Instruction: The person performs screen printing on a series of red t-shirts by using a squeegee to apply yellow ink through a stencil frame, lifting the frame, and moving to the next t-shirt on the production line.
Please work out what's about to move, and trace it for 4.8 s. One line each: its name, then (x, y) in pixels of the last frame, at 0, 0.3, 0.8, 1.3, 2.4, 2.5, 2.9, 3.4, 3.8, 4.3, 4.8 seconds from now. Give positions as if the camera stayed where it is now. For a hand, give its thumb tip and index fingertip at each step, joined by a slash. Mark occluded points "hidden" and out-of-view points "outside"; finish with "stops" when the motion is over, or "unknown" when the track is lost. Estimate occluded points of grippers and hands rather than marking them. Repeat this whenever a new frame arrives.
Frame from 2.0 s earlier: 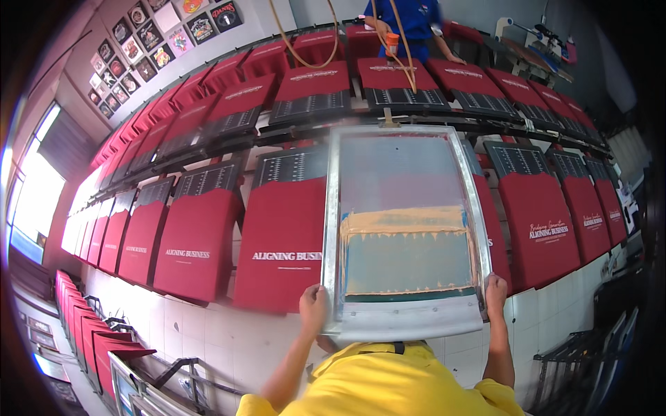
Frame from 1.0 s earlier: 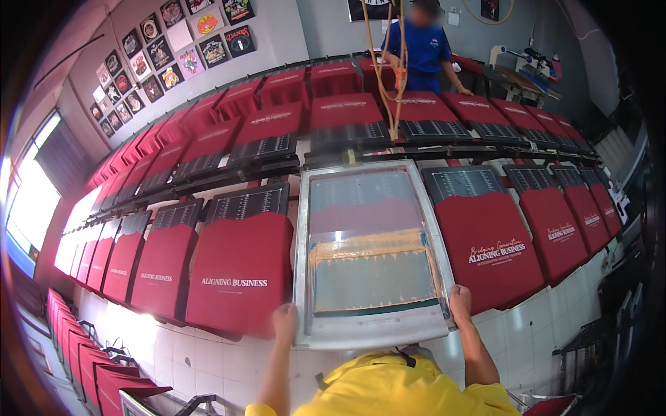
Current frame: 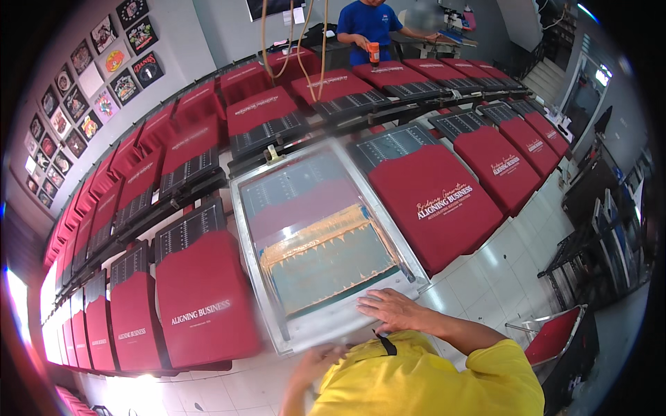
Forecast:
metal-handled squeegee: (349, 311) (344, 304) (323, 254) (318, 250) (343, 299) (342, 299) (340, 295) (343, 301) (315, 245) (344, 306) (314, 244)
left hand: (338, 350)/(344, 352) (359, 331)/(367, 330) (354, 328)/(363, 336) (355, 331)/(365, 339) (340, 337)/(336, 325) (330, 336)/(325, 321) (297, 323)/(296, 314) (294, 322)/(295, 311) (271, 274)/(273, 262) (298, 335)/(299, 323) (270, 271)/(272, 260)
right hand: (375, 323)/(362, 307) (368, 303)/(359, 293) (342, 254)/(335, 247) (341, 249)/(332, 240) (368, 295)/(362, 290) (367, 294)/(360, 288) (392, 278)/(387, 274) (390, 283)/(386, 280) (363, 232)/(359, 228) (393, 292)/(388, 287) (363, 228)/(357, 225)

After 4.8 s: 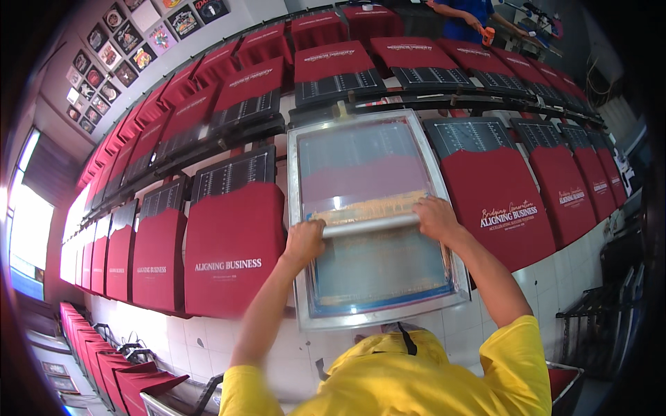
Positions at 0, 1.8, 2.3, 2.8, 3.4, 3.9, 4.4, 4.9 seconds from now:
aluminum screen printing frame: (371, 211) (371, 211) (371, 211) (371, 211) (372, 212) (371, 210) (317, 217) (243, 243)
metal-handled squeegee: (369, 225) (381, 308) (381, 308) (381, 308) (386, 301) (390, 300) (335, 322) (252, 324)
left hand: (314, 240)/(320, 229) (320, 327)/(311, 311) (311, 326)/(304, 312) (304, 321)/(296, 307) (298, 291)/(297, 285) (301, 284)/(300, 282) (245, 297)/(249, 293) (191, 298)/(195, 297)

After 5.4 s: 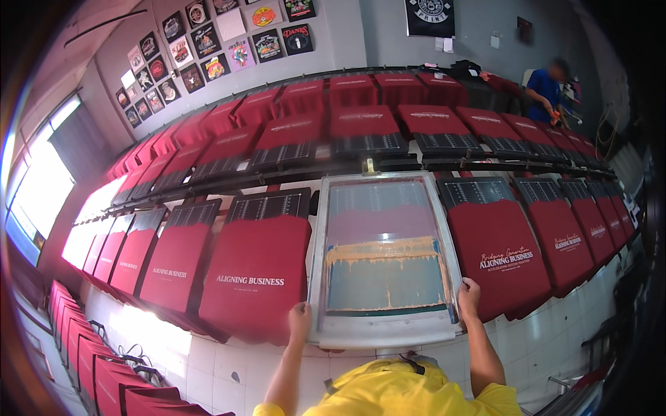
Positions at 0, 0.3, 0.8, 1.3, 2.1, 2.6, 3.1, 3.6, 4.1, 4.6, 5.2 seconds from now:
metal-handled squeegee: (386, 328) (391, 329) (389, 331) (387, 331) (386, 269) (385, 263) (388, 241) (391, 319) (389, 314) (389, 331) (384, 264)
left hand: (307, 305)/(308, 305) (310, 307)/(311, 308) (309, 309)/(309, 312) (364, 363)/(367, 366) (383, 349)/(387, 360) (384, 353)/(388, 362) (384, 349)/(387, 360) (384, 349)/(391, 357) (341, 324)/(345, 314) (338, 332)/(342, 323) (337, 274)/(341, 265)
right hand: (463, 285)/(463, 279) (465, 284)/(464, 279) (463, 285)/(463, 280) (409, 346)/(399, 329) (403, 275)/(401, 268) (404, 269)/(401, 259) (405, 253)/(403, 243) (411, 322)/(409, 314) (437, 312)/(433, 306) (437, 329)/(436, 325) (433, 265)/(430, 260)

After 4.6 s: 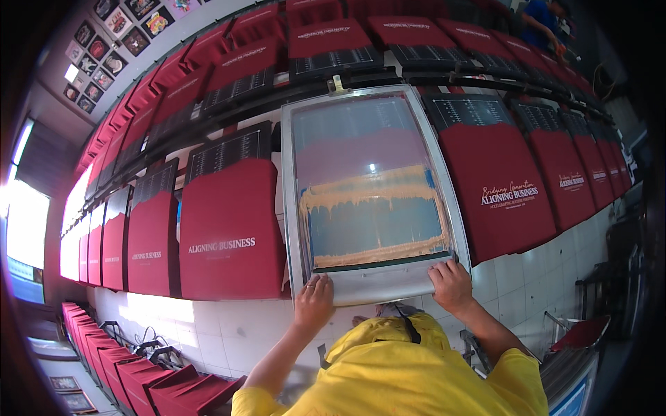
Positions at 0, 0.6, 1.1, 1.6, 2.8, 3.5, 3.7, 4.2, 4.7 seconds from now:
aluminum screen printing frame: (369, 189) (369, 189) (369, 189) (369, 189) (370, 189) (359, 184) (323, 192) (251, 216) (250, 209)
metal-handled squeegee: (382, 283) (368, 204) (380, 280) (369, 199) (387, 282) (373, 294) (330, 304) (252, 305) (246, 292)
left hand: (324, 290)/(327, 279) (314, 221)/(316, 210) (322, 291)/(327, 277) (316, 213)/(317, 206) (298, 275)/(291, 263) (274, 271)/(275, 269) (238, 279)/(242, 276) (188, 280)/(193, 280) (184, 270)/(189, 273)
right hand: (436, 280)/(435, 275) (427, 202)/(423, 196) (439, 276)/(434, 267) (426, 196)/(423, 190) (467, 233)/(467, 227) (466, 236)/(465, 241) (433, 249)/(433, 247) (330, 263)/(336, 258) (322, 255)/(326, 252)

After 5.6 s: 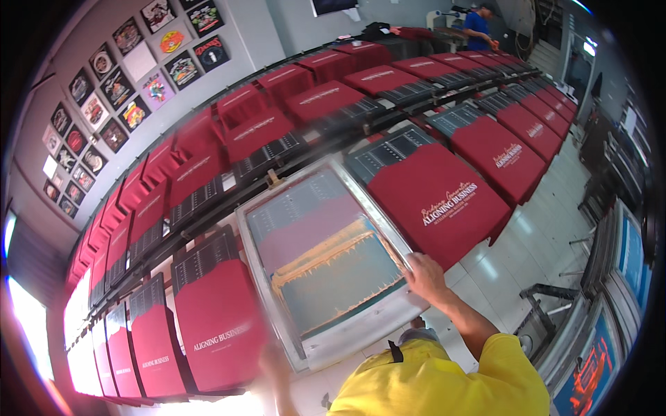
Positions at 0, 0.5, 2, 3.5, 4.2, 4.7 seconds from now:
metal-handled squeegee: (362, 324) (356, 323) (317, 259) (359, 325) (329, 277) (351, 317)
left hand: (281, 346)/(283, 344) (372, 354)/(380, 351) (370, 347)/(379, 355) (317, 354)/(316, 337) (291, 304)/(291, 289) (311, 345)/(311, 330)
right hand: (406, 273)/(407, 263) (385, 319)/(374, 311) (336, 257)/(331, 248) (405, 307)/(402, 303) (375, 254)/(368, 251) (397, 295)/(393, 290)

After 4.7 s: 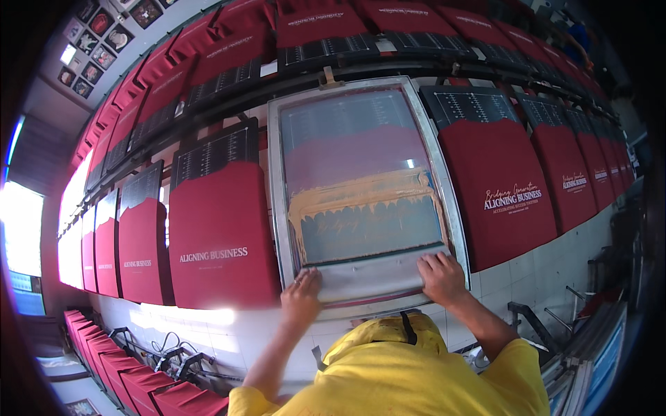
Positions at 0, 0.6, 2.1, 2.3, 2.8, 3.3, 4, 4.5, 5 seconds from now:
aluminum screen printing frame: (361, 187) (361, 187) (356, 187) (356, 192) (256, 213) (226, 220) (224, 218) (202, 229) (202, 229)
metal-handled squeegee: (369, 277) (362, 222) (374, 284) (376, 290) (277, 310) (244, 300) (246, 297) (232, 300) (232, 293)
left hand: (313, 292)/(319, 276) (301, 241)/(309, 224) (277, 266)/(280, 265) (274, 269)/(277, 266) (197, 283)/(203, 279) (181, 273)/(187, 271) (183, 273)/(189, 272) (168, 287)/(172, 283) (234, 324)/(247, 323)
right hand: (427, 272)/(425, 265) (421, 214)/(417, 210) (459, 232)/(453, 241) (464, 238)/(459, 248) (373, 267)/(372, 274) (318, 260)/(322, 266) (320, 261)/(324, 266) (276, 282)/(285, 266) (246, 305)/(236, 294)

